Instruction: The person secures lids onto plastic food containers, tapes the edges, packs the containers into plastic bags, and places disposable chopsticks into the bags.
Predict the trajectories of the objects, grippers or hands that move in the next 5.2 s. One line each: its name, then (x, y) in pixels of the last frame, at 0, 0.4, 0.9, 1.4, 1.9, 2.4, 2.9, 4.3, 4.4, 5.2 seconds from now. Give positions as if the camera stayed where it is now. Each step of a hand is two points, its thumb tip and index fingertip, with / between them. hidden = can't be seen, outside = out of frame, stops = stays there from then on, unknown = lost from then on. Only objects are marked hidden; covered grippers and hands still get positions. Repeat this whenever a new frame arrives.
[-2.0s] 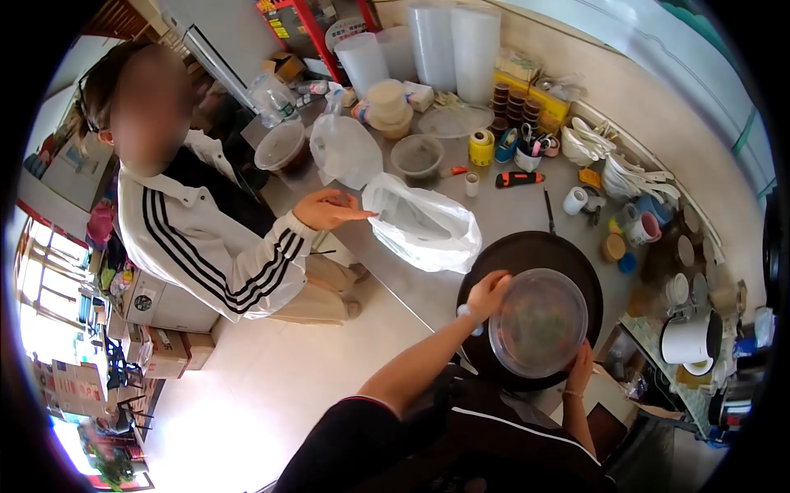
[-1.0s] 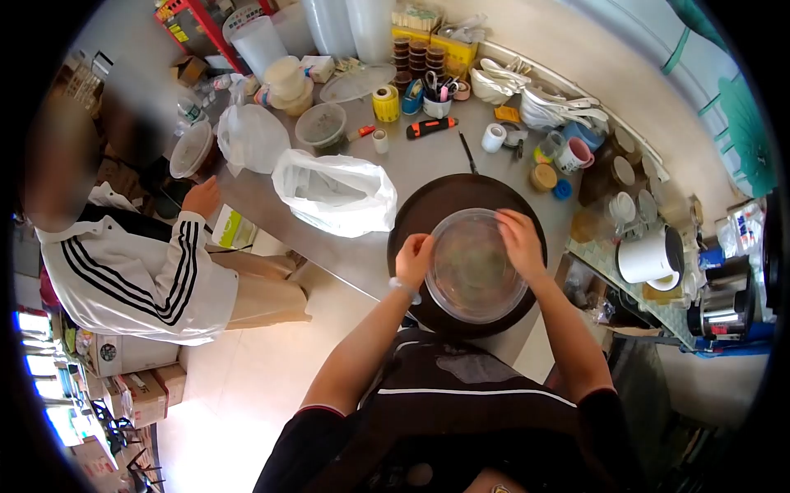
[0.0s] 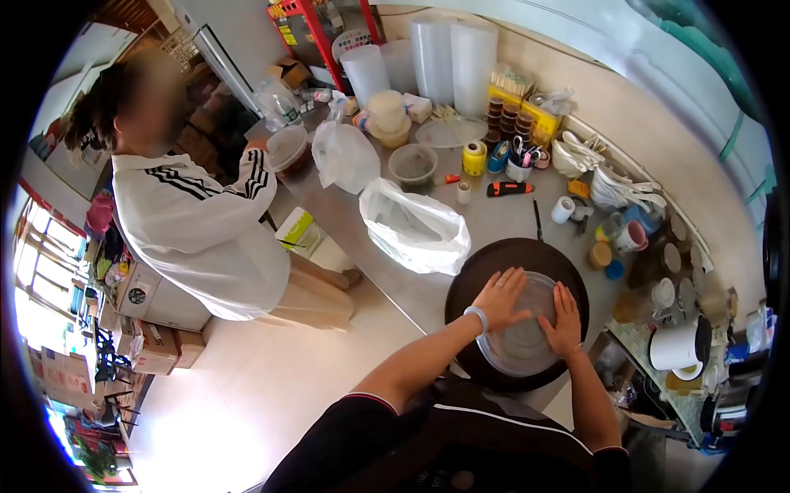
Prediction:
small roll of clear tape: (464, 192) (464, 192) (464, 192) (464, 192) (464, 192) (490, 191) (512, 277) (521, 308) (524, 285) (528, 252)
left hand: (526, 310)/(522, 275) (511, 363)/(507, 313) (512, 355)/(508, 312) (465, 284)/(464, 251) (460, 167)/(464, 160) (480, 192)/(497, 178) (493, 276)/(502, 263) (483, 284)/(489, 288) (481, 269)/(485, 271) (493, 260)/(486, 264)
right hand: (542, 318)/(559, 287) (540, 353)/(565, 321) (513, 373)/(531, 336) (547, 344)/(562, 316) (477, 285)/(482, 269) (485, 224)/(508, 218) (507, 286)/(521, 265) (507, 326)/(533, 289) (517, 302)/(532, 268) (526, 252)/(515, 248)

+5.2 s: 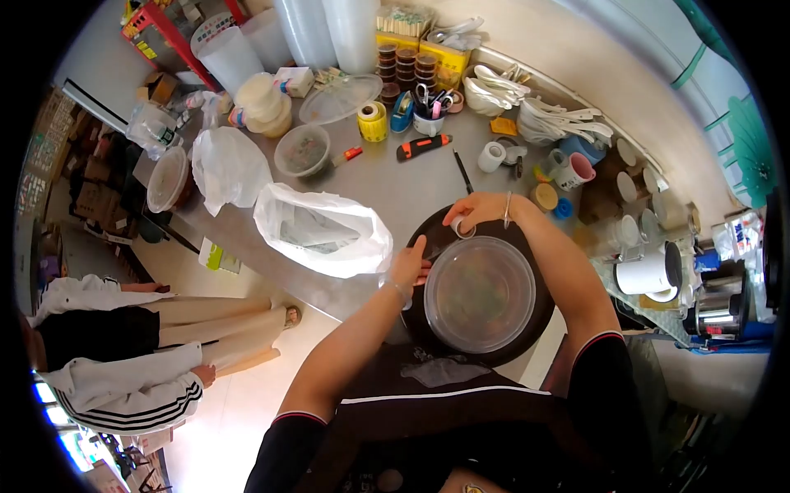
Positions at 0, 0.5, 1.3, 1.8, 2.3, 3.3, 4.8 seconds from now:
small roll of clear tape: (463, 227) (472, 229) (543, 303) (497, 358) (474, 356) (438, 353) (403, 281)
left hand: (425, 244)/(418, 247) (425, 264)/(430, 261) (437, 265)/(429, 267) (431, 281)/(425, 286) (446, 308)/(439, 307) (441, 302)/(445, 313) (400, 279)/(404, 278)
right hand: (462, 232)/(447, 225) (473, 233)/(456, 226) (551, 303)/(534, 285) (503, 366)/(503, 338) (474, 360)/(481, 342) (432, 353)/(448, 341) (446, 352)/(453, 343)

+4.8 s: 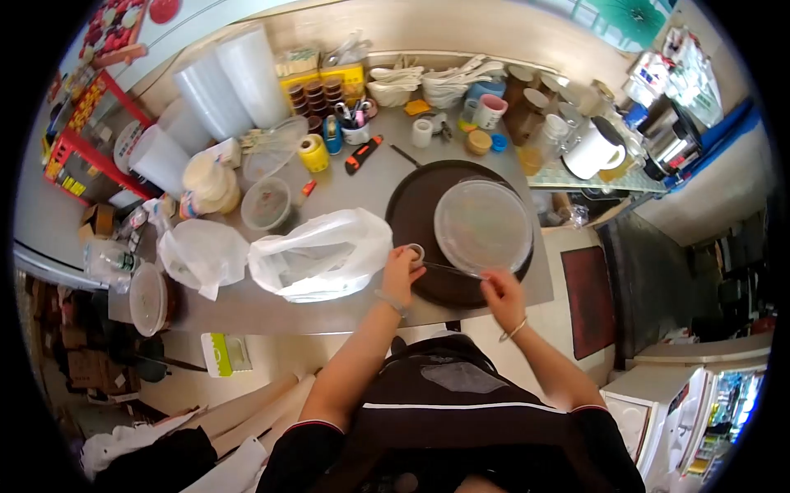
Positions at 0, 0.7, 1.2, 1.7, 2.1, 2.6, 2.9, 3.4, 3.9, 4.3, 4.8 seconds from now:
small roll of clear tape: (413, 255) (426, 205) (457, 168) (463, 165) (460, 169) (499, 120) (525, 173) (502, 186) (513, 196) (503, 170) (534, 205)
left hand: (410, 252)/(412, 252) (422, 196)/(423, 200) (460, 162)/(446, 172) (451, 177)/(449, 176) (461, 180)/(462, 178) (464, 186)/(464, 185) (484, 186)/(476, 177) (465, 214)/(446, 194) (452, 244)/(431, 229) (519, 257)/(488, 232) (452, 233)/(435, 221)
right hand: (484, 284)/(484, 274) (462, 181)/(452, 184) (464, 154)/(456, 162) (460, 162)/(452, 170) (454, 161)/(449, 166) (508, 114)/(496, 117) (542, 158)/(519, 159) (509, 184)/(498, 177) (521, 191)/(509, 185) (506, 171)/(494, 163) (532, 209)/(519, 198)

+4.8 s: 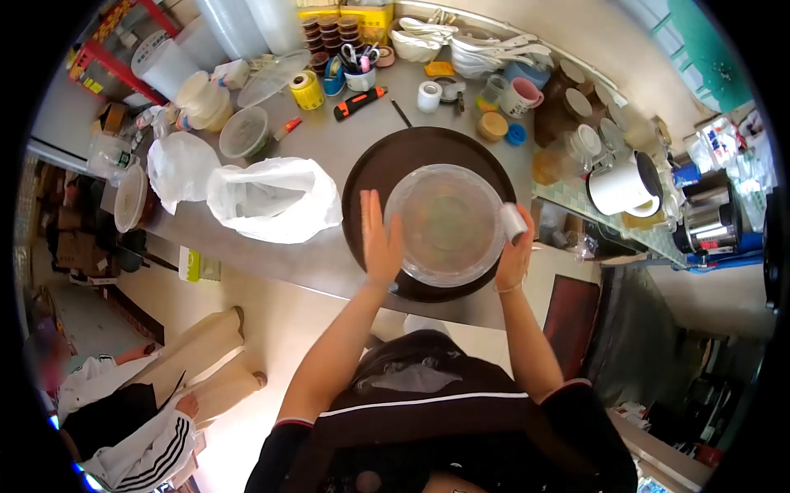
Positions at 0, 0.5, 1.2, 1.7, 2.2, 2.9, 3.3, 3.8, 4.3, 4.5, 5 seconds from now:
small roll of clear tape: (512, 222) (519, 265) (101, 284) (92, 194) (132, 154) (133, 163) (133, 205) (133, 228) stops
large round lidded plastic food container: (132, 197) (132, 197) (132, 197) (132, 197) (132, 197) (130, 194) (130, 191) (137, 182) (133, 187) stops
left hand: (398, 218)/(384, 198) (342, 284)/(347, 271) (109, 296)/(116, 290) (88, 231)/(87, 231) (118, 201)/(123, 198) (112, 200)/(114, 206) (112, 209)/(115, 214) (128, 213)/(135, 211) stops
right hand: (506, 226)/(499, 206) (517, 263)/(512, 235) (99, 284)/(102, 270) (95, 195)/(97, 188) (131, 150)/(136, 153) (130, 165)/(141, 163) (129, 207)/(141, 200) (130, 228)/(139, 223) stops

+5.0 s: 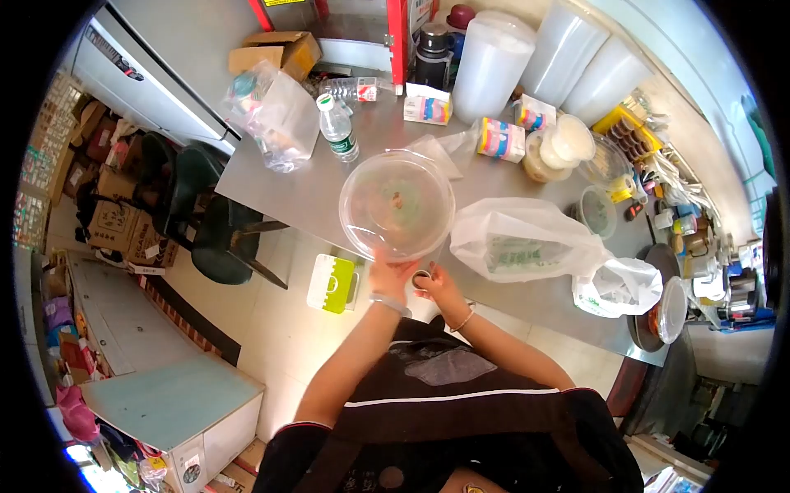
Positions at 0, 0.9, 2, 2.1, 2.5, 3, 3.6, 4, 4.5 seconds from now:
small roll of clear tape: (422, 280) (381, 273) (336, 184) stops
large round lidded plastic food container: (396, 206) (402, 207) (393, 196) (393, 190) (391, 192) (394, 184) (401, 194) (416, 171) (549, 260)
left hand: (368, 244)/(384, 244) (382, 275)/(388, 273) (349, 184)/(321, 171) (345, 184)/(319, 169) (359, 198)/(344, 177) (369, 229)/(345, 213) (343, 198)/(355, 191) (332, 159)/(352, 156) (478, 220)/(492, 223)
right hand: (416, 280)/(421, 267) (399, 283)/(404, 271) (387, 259)/(405, 208) (363, 250)/(374, 204) (409, 166)/(422, 148) (392, 234)/(392, 201) (438, 164)/(434, 170) (476, 164)/(460, 161) (587, 284)/(568, 275)

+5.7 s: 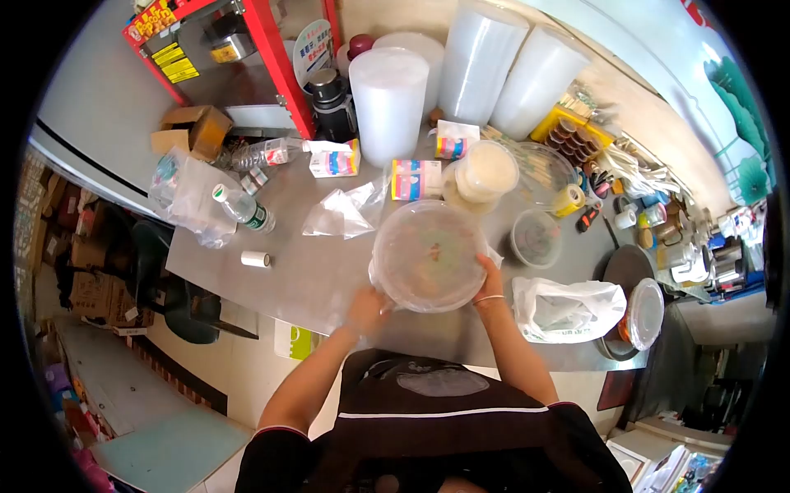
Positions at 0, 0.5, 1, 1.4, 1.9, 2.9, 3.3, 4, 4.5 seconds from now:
large round lidded plastic food container: (431, 255) (429, 298) (439, 299) stops
translucent white plastic bag: (381, 286) (371, 309) (427, 319) (425, 299) (449, 304) (448, 299) (392, 293) (441, 306) (441, 306)
small round lidded container of dark food: (536, 238) (536, 238) (536, 238) (536, 238) (536, 238) (551, 244) (511, 308) (425, 291) (425, 291)
left hand: (383, 310)/(390, 299) (356, 298)/(358, 291) (387, 283)/(378, 238) (441, 294)/(465, 263) (377, 308)/(390, 250) (369, 317)/(358, 286) (368, 306)/(347, 254) (334, 281)/(340, 249) (450, 163)/(445, 165)
right hand: (480, 257)/(470, 248) (485, 306)/(484, 301) (507, 278)/(506, 276) (500, 289)/(499, 291) (545, 304)/(562, 262) (576, 246)/(569, 246) (570, 294)/(547, 276) (564, 219)/(549, 219) (526, 161)/(516, 166)

